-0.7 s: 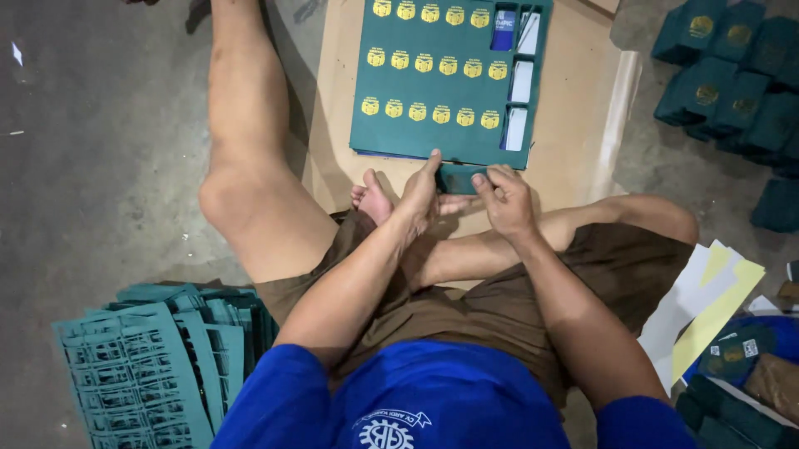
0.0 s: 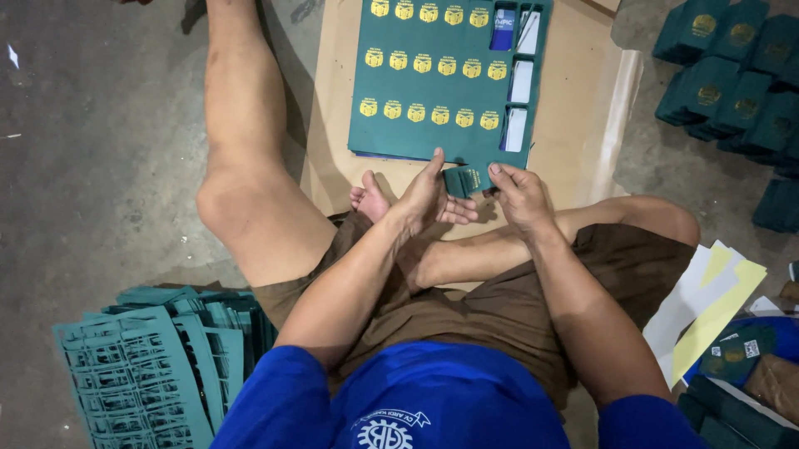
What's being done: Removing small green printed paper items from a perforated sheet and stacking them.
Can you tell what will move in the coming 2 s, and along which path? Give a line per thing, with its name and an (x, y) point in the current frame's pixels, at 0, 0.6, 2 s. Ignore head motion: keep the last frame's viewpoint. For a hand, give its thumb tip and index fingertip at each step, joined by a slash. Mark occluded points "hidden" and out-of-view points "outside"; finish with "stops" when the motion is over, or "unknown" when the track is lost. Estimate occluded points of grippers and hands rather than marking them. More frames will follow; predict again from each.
left hand: (436, 148)/(474, 182) (452, 148)/(480, 177) (434, 147)/(454, 154)
right hand: (496, 167)/(481, 176) (501, 168)/(487, 178) (469, 178)/(471, 162)

